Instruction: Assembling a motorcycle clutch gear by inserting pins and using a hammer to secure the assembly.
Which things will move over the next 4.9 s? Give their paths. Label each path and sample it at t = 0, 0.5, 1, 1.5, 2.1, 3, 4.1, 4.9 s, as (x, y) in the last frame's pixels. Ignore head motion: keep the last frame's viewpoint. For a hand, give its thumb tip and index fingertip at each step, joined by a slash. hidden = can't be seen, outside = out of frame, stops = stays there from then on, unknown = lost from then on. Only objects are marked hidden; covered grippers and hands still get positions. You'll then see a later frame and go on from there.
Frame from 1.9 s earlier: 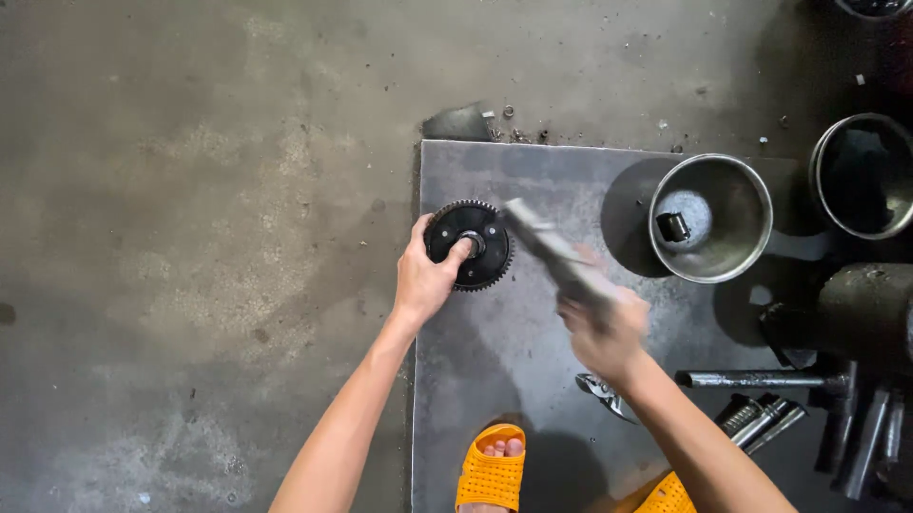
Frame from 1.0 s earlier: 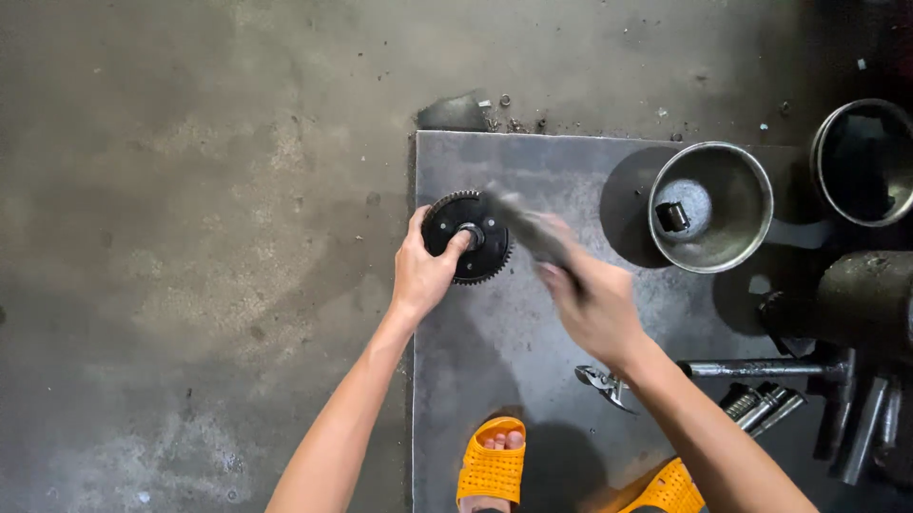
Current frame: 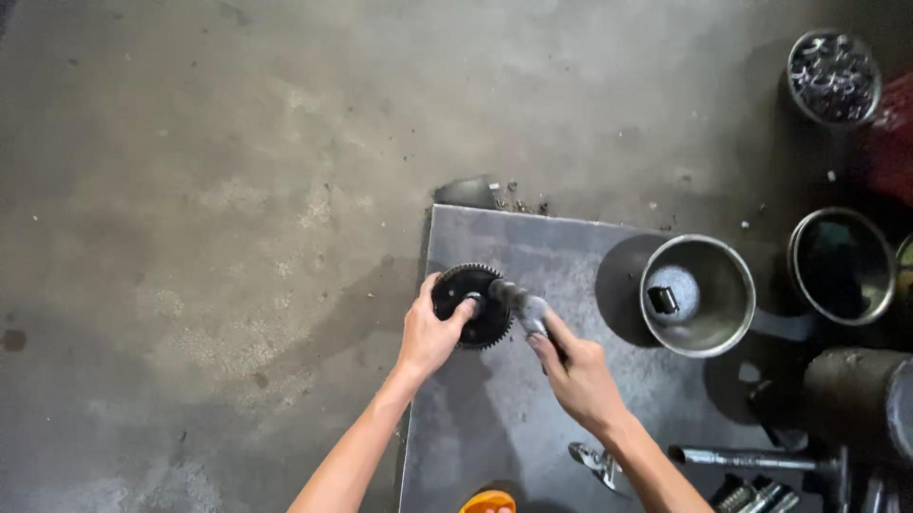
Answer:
black toothed clutch gear: (472, 305) (467, 309) (470, 316) (469, 315) (456, 308) (473, 373) (459, 290) (457, 295)
steel hammer: (534, 322) (534, 315) (524, 329) (531, 326) (585, 351) (581, 349) (581, 349) (576, 327)
left hand: (467, 310)/(442, 278) (463, 311)/(440, 282) (472, 306)/(440, 281) (474, 303)/(441, 276) (440, 309)/(440, 293) (466, 384)/(475, 295) (449, 294)/(429, 289) (466, 301)/(433, 294)
right hand: (543, 347)/(540, 304) (540, 341)/(538, 299) (531, 349)/(529, 312) (538, 344)/(541, 311) (588, 378)/(604, 353) (484, 392)/(494, 348) (482, 302)/(487, 300) (575, 359)/(585, 341)

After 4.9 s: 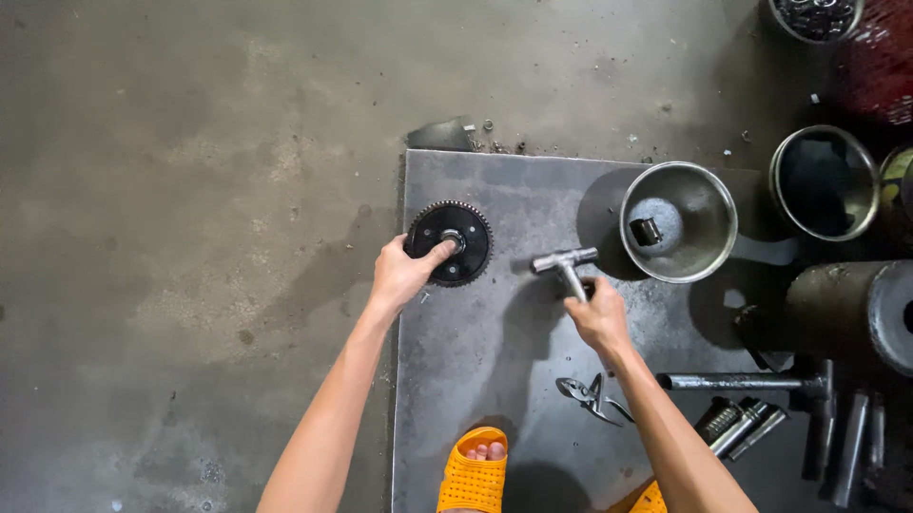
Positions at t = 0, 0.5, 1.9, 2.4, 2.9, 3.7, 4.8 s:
steel hammer: (571, 275) (508, 251) (497, 257) (505, 254) (516, 258) (622, 253) (513, 251)
right hand: (570, 306)/(580, 289) (510, 277)/(516, 240) (507, 281)/(507, 268) (516, 280)/(513, 238) (527, 291)/(526, 245) (581, 290)/(574, 296) (521, 274)/(516, 236)

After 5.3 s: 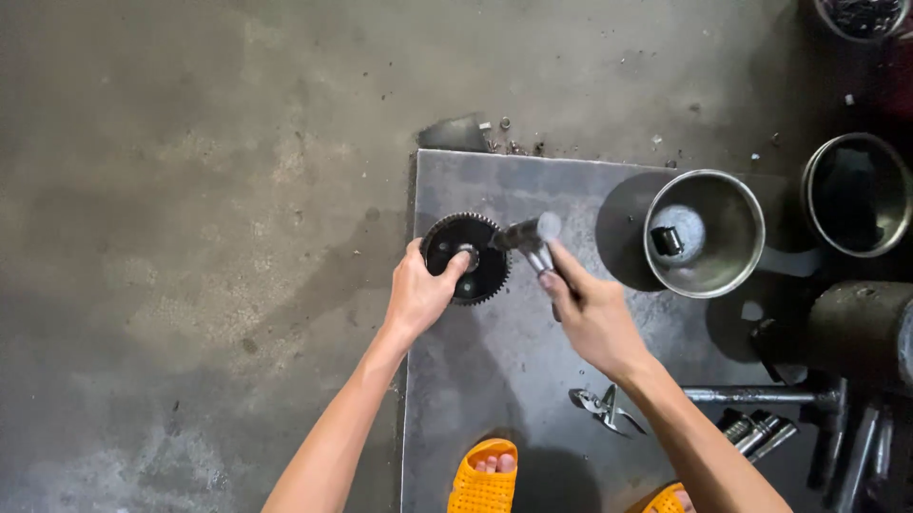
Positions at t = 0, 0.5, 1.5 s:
steel hammer: (539, 251) (530, 265) (518, 262)
right hand: (545, 278)/(544, 265) (540, 287)/(538, 246) (533, 292)/(527, 240)

